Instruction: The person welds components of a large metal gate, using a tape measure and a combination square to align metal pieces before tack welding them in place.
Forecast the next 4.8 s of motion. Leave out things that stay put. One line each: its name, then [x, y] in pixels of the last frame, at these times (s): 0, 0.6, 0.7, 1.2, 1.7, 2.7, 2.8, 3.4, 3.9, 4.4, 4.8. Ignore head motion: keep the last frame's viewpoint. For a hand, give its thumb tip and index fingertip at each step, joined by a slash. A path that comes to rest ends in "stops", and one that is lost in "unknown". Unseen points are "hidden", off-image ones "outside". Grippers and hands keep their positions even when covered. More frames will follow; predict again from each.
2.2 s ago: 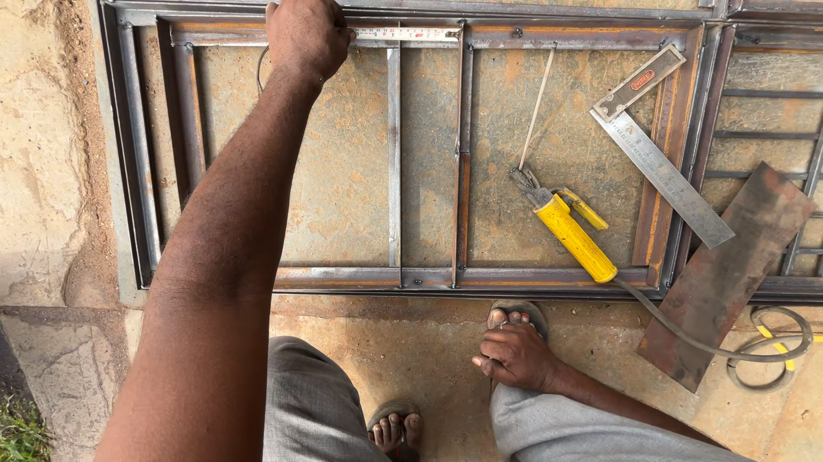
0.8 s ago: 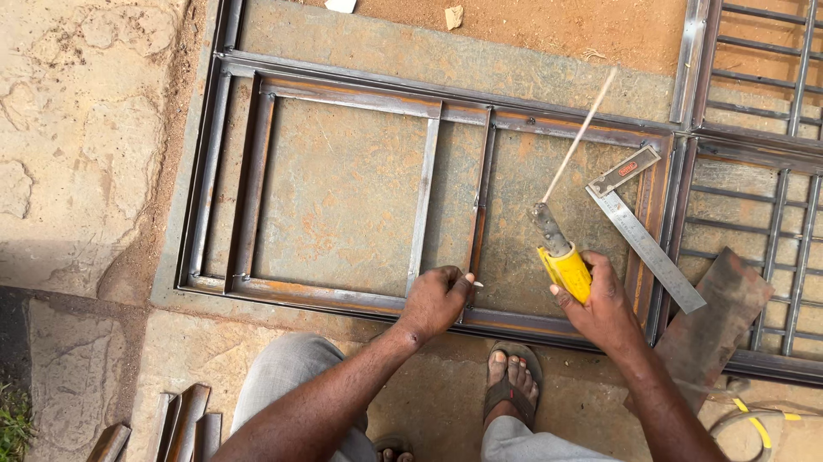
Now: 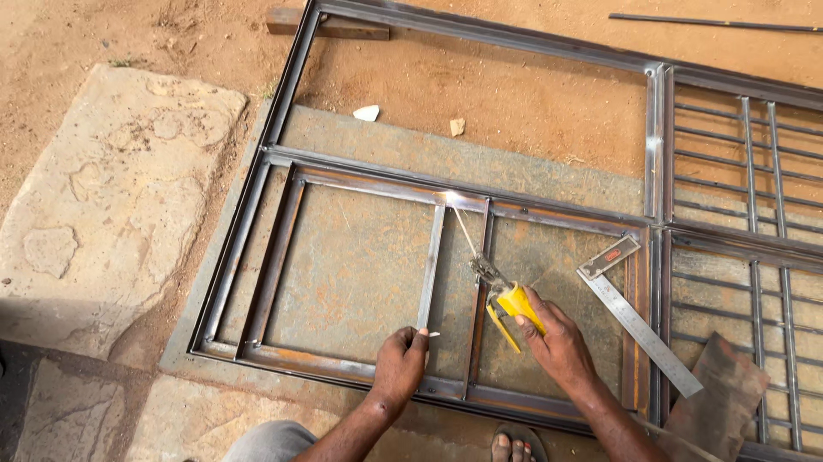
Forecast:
yellow welding electrode holder: [511, 299] [521, 296] [521, 295] [517, 293] [517, 287] [496, 291] [497, 291] [494, 294] [495, 296] [494, 297] [546, 333]
left hand: [423, 330]/[423, 353] [424, 331]/[426, 354] [425, 331]/[425, 355] [426, 331]/[427, 354] [428, 329]/[427, 352] [423, 335]/[421, 355] [424, 335]/[422, 355] [428, 337]/[421, 360] [431, 341]/[422, 364] [445, 369]/[432, 386] outside
right hand: [520, 319]/[529, 286] [529, 308]/[531, 278] [529, 308]/[532, 278] [525, 305]/[528, 276] [523, 300]/[528, 271] [508, 312]/[511, 279] [508, 312]/[512, 280] [506, 315]/[511, 283] [507, 318]/[512, 286] [506, 318]/[511, 286] [552, 336]/[551, 308]

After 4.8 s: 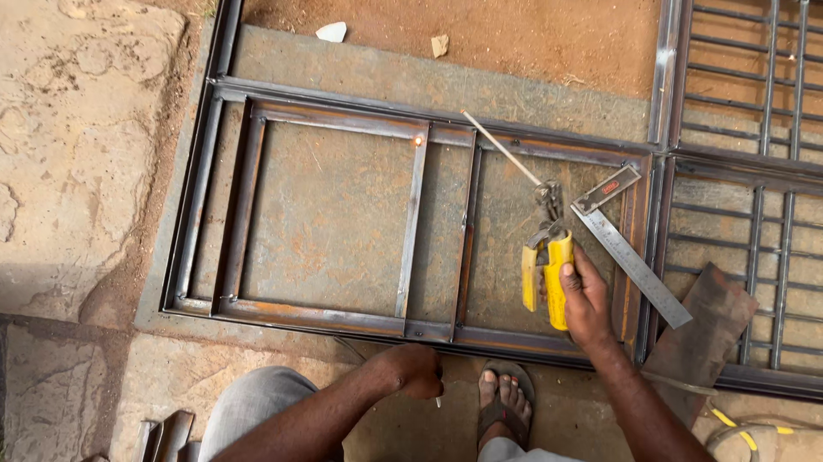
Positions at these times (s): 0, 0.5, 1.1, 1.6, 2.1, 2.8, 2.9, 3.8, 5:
yellow welding electrode holder: [553, 261] [528, 295] [507, 321] [497, 397] [438, 377] [423, 413] [423, 428] [426, 426] outside
left hand: [434, 385]/[424, 386] outside/[454, 450] outside outside outside outside outside outside outside
right hand: [561, 264]/[561, 234] [539, 342]/[559, 297] [522, 405]/[529, 324] outside/[518, 393] outside/[478, 382] outside/[465, 411] outside/[467, 418] outside/[466, 421] outside

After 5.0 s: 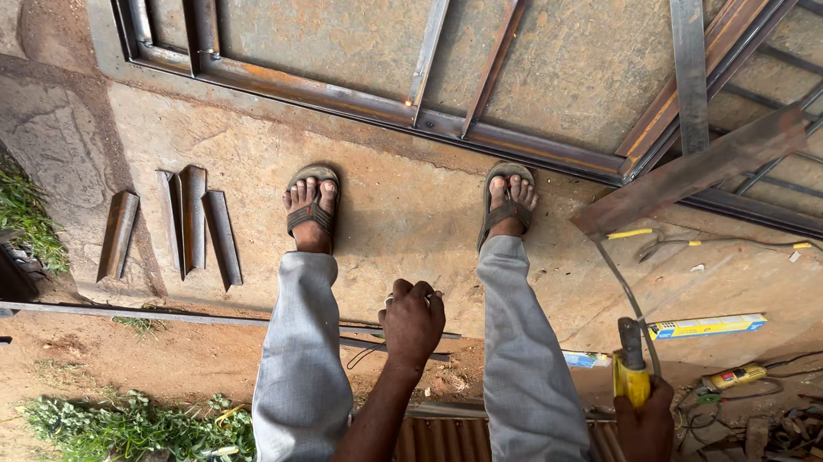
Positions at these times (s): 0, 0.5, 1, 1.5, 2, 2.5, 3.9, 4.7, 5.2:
yellow welding electrode holder: [631, 370] [590, 313] [609, 274] stops
steel try square: [689, 67] [689, 67] [794, 114] [590, 255] [581, 223] stops
rectangular steel frame with crossbars: [450, 45] [450, 45] [450, 45] [450, 45] [458, 102] [485, 72] [524, 189] [476, 66] [486, 53]
left hand: [437, 297]/[430, 299] [429, 231]/[425, 229] [423, 213]/[416, 201] [373, 155]/[356, 113] [374, 146]/[373, 113] [374, 141]/[359, 118] [365, 188]/[346, 166] unknown
right hand: [618, 397]/[648, 378] [572, 316]/[590, 315] [669, 124]/[719, 98] [571, 318]/[584, 309] [571, 217]/[590, 188] [592, 192]/[610, 165] [699, 257]/[707, 237] [620, 56]/[625, 49] [600, 111]/[602, 102]

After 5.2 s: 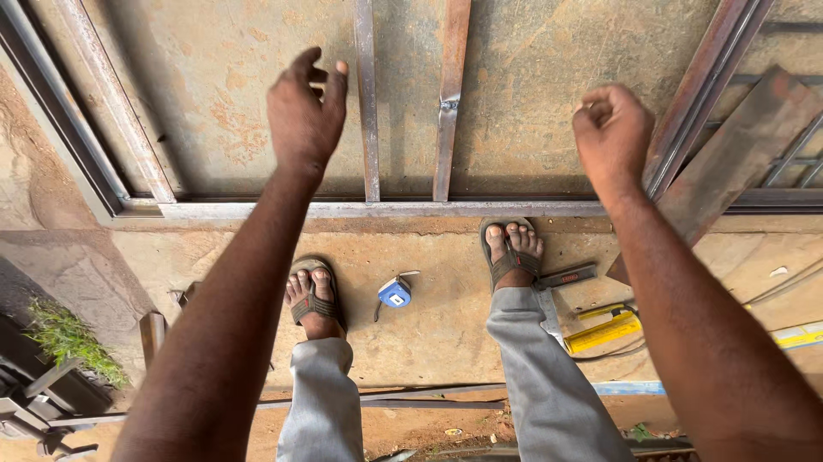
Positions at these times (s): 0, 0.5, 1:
rectangular steel frame with crossbars: [399, 96] [399, 96] [412, 84]
left hand: [340, 53]/[319, 44] [323, 115]/[297, 84] [276, 168]/[273, 166]
right hand: [583, 110]/[583, 100] [589, 142]/[605, 136] [640, 141]/[690, 122]

